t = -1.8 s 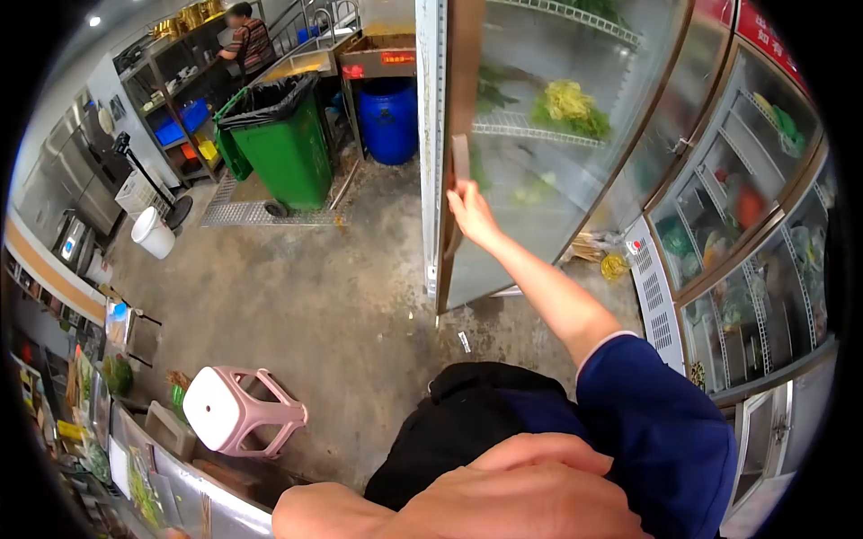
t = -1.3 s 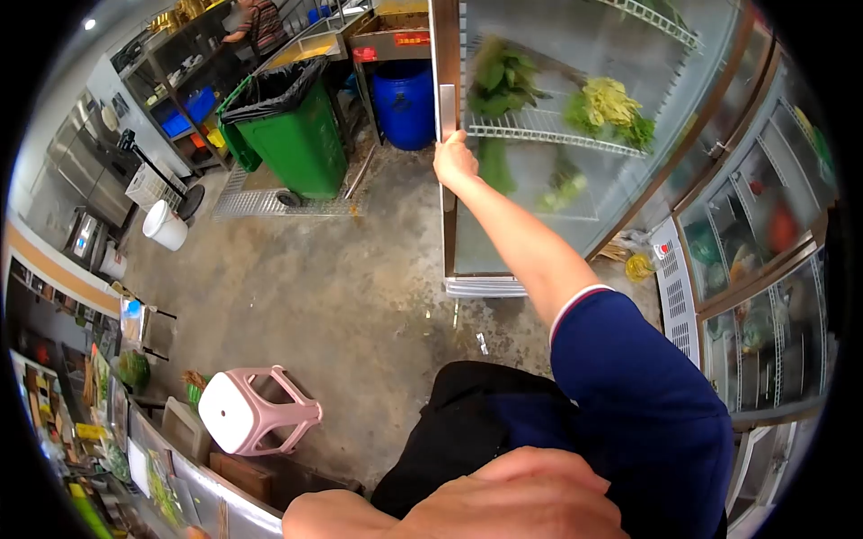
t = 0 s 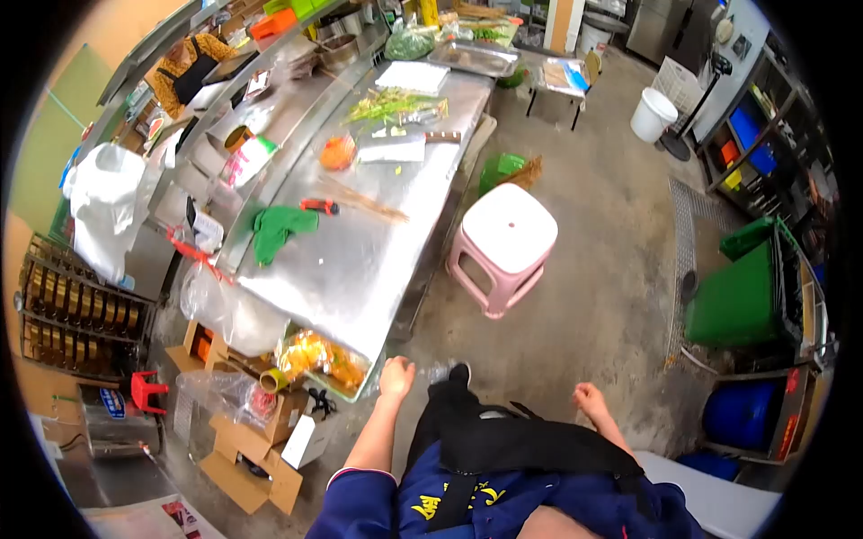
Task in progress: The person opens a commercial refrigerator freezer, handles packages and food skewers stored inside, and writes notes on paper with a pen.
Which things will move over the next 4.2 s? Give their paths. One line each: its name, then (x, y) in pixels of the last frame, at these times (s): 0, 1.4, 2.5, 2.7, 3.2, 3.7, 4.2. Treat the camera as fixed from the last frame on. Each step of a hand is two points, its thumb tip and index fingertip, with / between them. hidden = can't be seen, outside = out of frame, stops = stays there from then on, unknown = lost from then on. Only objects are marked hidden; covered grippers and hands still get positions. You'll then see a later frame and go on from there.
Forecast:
black pen: hidden hidden (198, 109) (192, 110) (176, 114) (173, 138) (179, 110)
left hand: (412, 365)/(406, 361) (338, 320)/(327, 322) (403, 364)/(407, 373) (370, 333)/(375, 344) (176, 126)/(175, 123) (128, 175)/(128, 181) (127, 199)/(125, 210)
right hand: (576, 391)/(575, 388) (498, 255)/(500, 256) (203, 110)/(203, 104) (196, 110)/(202, 107) (178, 122)/(166, 118) (176, 143)/(168, 140) (174, 115)/(169, 112)

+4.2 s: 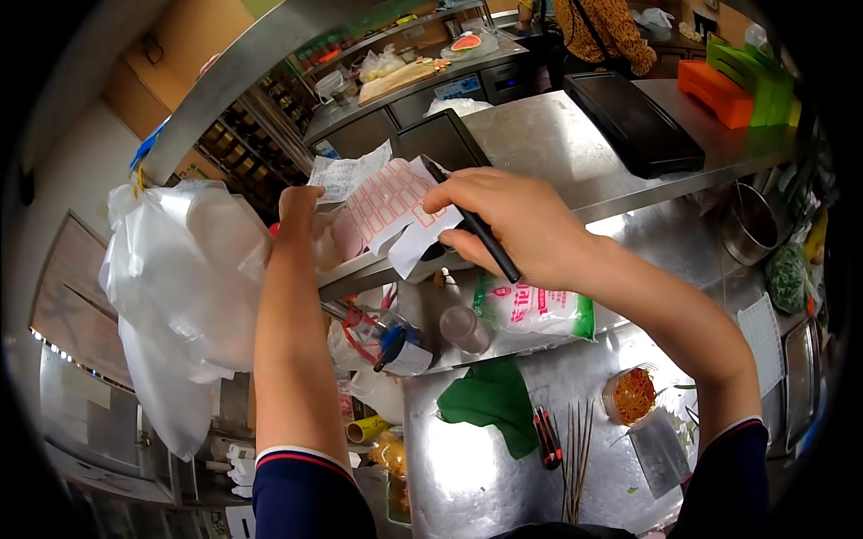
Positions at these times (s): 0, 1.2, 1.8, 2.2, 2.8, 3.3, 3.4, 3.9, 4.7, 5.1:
black pen: (476, 224) (562, 386) (476, 441) (589, 248) (515, 401) (461, 273) (423, 247) (448, 171) (641, 516) outside
white paper sheet: (348, 172) (433, 385) (427, 469) (427, 498) (463, 520) (447, 534) outside (417, 529) (490, 517) outside
red-and-white label sheet: (395, 202) (391, 202) (391, 202) (391, 202) (391, 202) (393, 202) (385, 199) (399, 138) hidden hidden
left hand: (319, 187)/(311, 194) (361, 430)/(379, 400) (425, 474)/(425, 454) (416, 499)/(414, 484) (455, 507)/(450, 490) outside/(436, 523) outside/(427, 528) (408, 532)/(407, 518) (472, 536)/(432, 496) outside
right hand: (452, 234)/(442, 204) (462, 412)/(480, 355) (450, 441)/(461, 420) (559, 241)/(571, 227) (508, 402)/(506, 392) (473, 273)/(450, 247) (440, 264)/(411, 239) (449, 162)/(432, 142) (617, 521)/(627, 495) outside

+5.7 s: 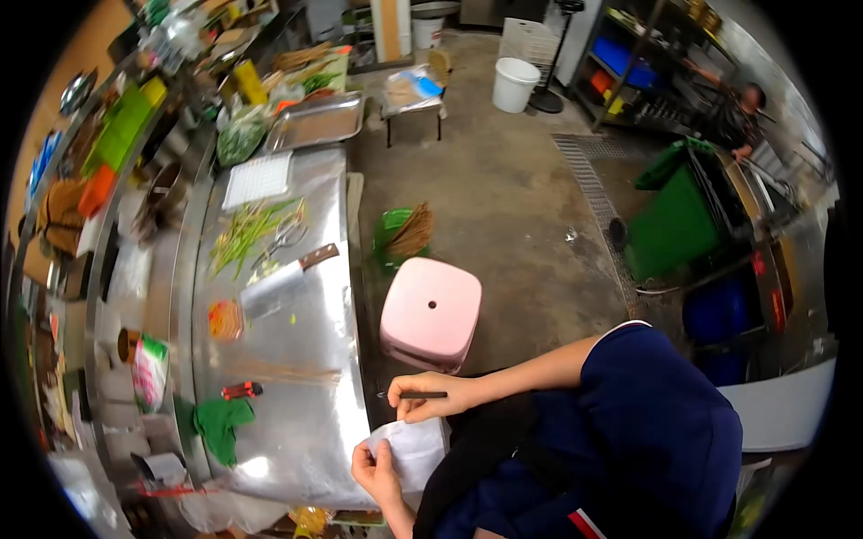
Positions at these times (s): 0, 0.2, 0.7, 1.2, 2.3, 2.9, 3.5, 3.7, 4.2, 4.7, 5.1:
black pen: (421, 395) (470, 369) (595, 147) (568, 86) (521, 0) outside outside outside outside outside outside
white paper sheet: (409, 451) (467, 411) (582, 184) (559, 101) (497, 8) outside outside outside outside outside outside
left hand: (383, 442)/(382, 440) (440, 402)/(438, 400) (574, 177)/(571, 176) (555, 94)/(547, 92) (492, 6)/(492, 7) outside outside outside outside outside outside
right hand: (409, 420)/(398, 408) (455, 387)/(447, 369) (586, 145)/(579, 143) (559, 92)/(559, 88) outside/(516, 0) outside outside outside outside outside outside

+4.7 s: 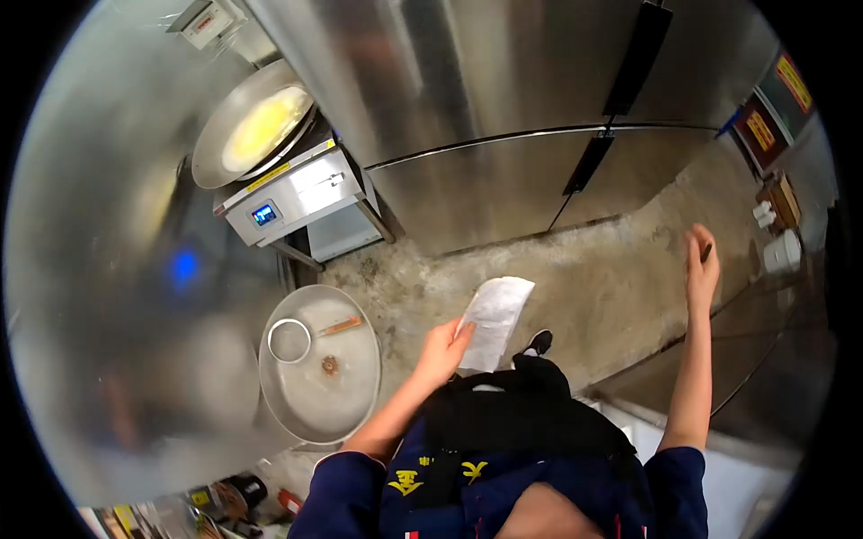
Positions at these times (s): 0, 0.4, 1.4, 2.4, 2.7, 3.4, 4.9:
black pen: (705, 252) (679, 87) hidden hidden hidden hidden (581, 226)
white paper sheet: (494, 322) (568, 251) (340, 320) (297, 336) (297, 333) (302, 338) (609, 229)
right-hinged steel freezer door: (701, 65) (701, 65) hidden hidden hidden hidden (696, 30)
left hand: (474, 327)/(471, 333) (558, 263)/(554, 263) (331, 335)/(338, 333) (286, 340)/(295, 352) (288, 340)/(298, 345) (294, 348)/(299, 346) (597, 238)/(591, 239)
right hand: (694, 239)/(693, 229) (666, 80)/(652, 87) (345, 227)/(346, 229) (326, 179)/(328, 187) (319, 182)/(322, 188) (370, 251)/(381, 256) (659, 41)/(682, 15)

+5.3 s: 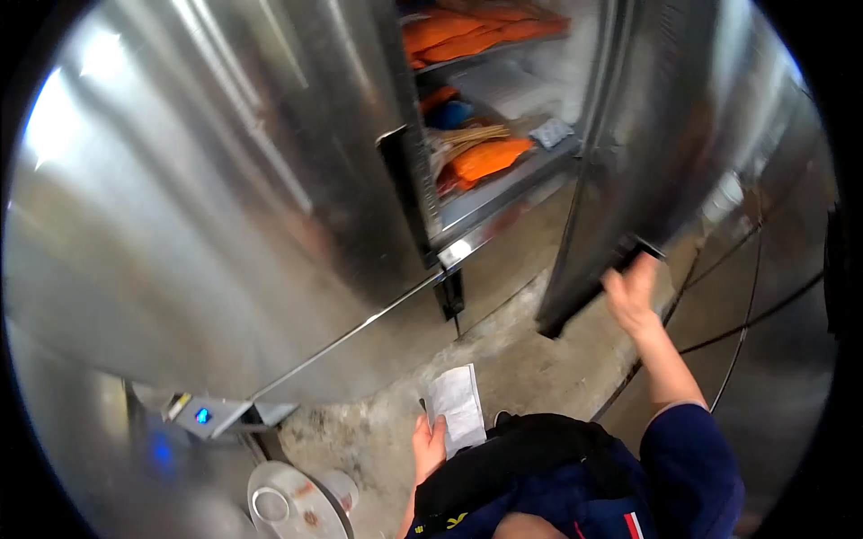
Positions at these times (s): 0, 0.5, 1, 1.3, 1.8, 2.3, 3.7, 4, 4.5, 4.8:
black pen: (423, 407) (480, 347) (552, 274) (556, 265) (546, 283) (552, 316) hidden hidden hidden hidden
white paper sheet: (456, 407) (508, 353) (576, 276) (578, 262) (567, 269) (571, 300) (498, 536) (475, 538) outside outside
right-hinged steel freezer door: (654, 148) (719, 151) (675, 87) (657, 50) (606, 87) (614, 105) stops
left-hinged steel freezer door: (249, 202) (249, 202) (249, 202) (249, 202) (249, 202) (249, 202) outside outside outside (146, 506)
left hand: (439, 419)/(443, 415) (494, 358)/(492, 360) (567, 283)/(564, 285) (573, 272)/(567, 278) (565, 284)/(559, 287) (570, 314)/(568, 321) outside/(496, 535) outside/(478, 538) outside outside
right hand: (611, 273)/(635, 217) (773, 288)/(770, 284) (734, 156)/(739, 154) (664, 102)/(665, 105) (612, 89)/(601, 89) (588, 128)/(576, 122) outside outside (201, 522)/(185, 531) (189, 498)/(172, 498)

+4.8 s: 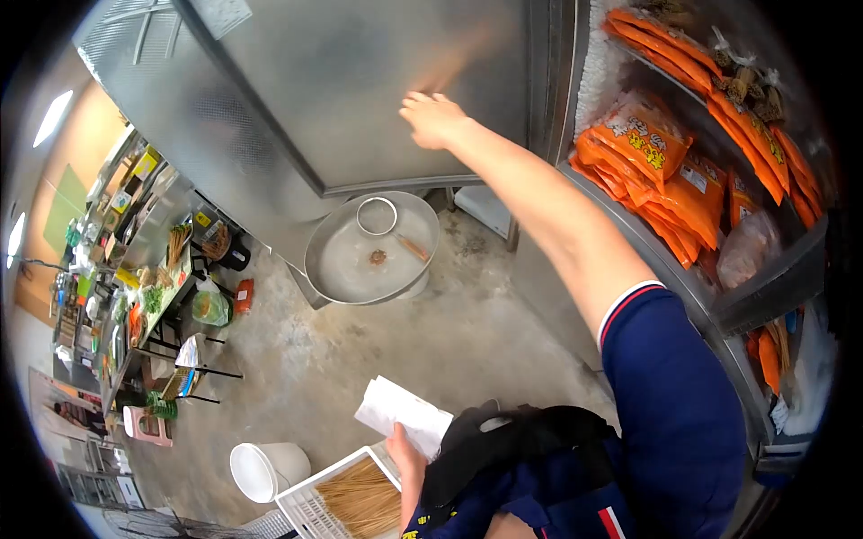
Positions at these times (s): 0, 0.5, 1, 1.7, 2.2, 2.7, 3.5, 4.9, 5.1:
white paper sheet: (405, 415) (415, 379) (436, 390) (639, 450) (648, 401) (611, 238) (594, 144) hidden hidden
left-hinged steel freezer door: (384, 81) (397, 44) (462, 1) stops
bagged bundle of food skewers: hidden hidden (679, 13) (679, 13) (679, 13) (679, 13) outside outside outside
left hand: (397, 425)/(396, 418) (405, 384)/(409, 379) (421, 391)/(434, 393) (645, 444)/(633, 441) (641, 406)/(640, 399) (596, 237)/(597, 230) (587, 137)/(585, 148) (637, 78)/(639, 77) (643, 94)/(646, 83)
right hand: (423, 133)/(406, 112) (495, 117)/(483, 93) (476, 249)/(470, 226) (646, 428)/(640, 409) (750, 424)/(746, 416) unknown

